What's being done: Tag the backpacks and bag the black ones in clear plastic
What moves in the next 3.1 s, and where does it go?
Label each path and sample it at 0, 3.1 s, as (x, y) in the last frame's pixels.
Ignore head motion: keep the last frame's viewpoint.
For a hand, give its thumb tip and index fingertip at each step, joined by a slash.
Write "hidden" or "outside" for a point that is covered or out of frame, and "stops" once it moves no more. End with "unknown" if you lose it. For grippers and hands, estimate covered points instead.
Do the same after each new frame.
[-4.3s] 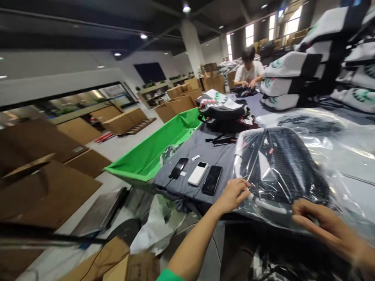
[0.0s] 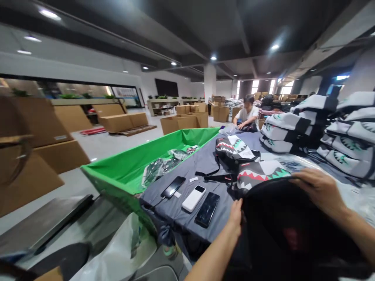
left hand: (245, 194)/(244, 196) (261, 169)/(253, 176)
right hand: (291, 178)/(290, 177) (316, 279)/(299, 255)

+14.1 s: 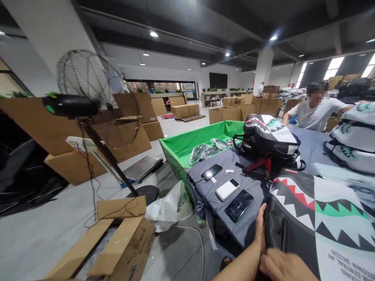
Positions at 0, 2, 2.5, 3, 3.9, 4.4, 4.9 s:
black and white shark-mouth backpack: (322, 226) (328, 243) (351, 261) (331, 269) (326, 235) (330, 251) (338, 257)
right hand: (270, 256)/(266, 263) (301, 225)/(290, 215) outside outside outside outside outside

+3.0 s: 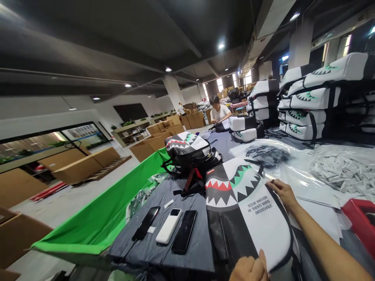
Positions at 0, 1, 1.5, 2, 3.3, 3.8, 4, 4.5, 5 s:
black and white shark-mouth backpack: (246, 215) (238, 194) (245, 202) (238, 206) (232, 207) stops
translucent white wrapping sheet: hidden hidden hidden hidden (311, 217) (315, 239) outside outside outside
left hand: (264, 255)/(265, 249) (289, 238)/(291, 245) (287, 280)/(280, 272) (257, 273)/(256, 273) (210, 278)/(207, 269) (308, 268)/(297, 245) outside (230, 275)/(232, 279) outside
right hand: (267, 179)/(267, 184) (291, 248)/(283, 246) (263, 276)/(262, 272) outside (307, 214)/(313, 218) (311, 280)/(303, 274) unknown

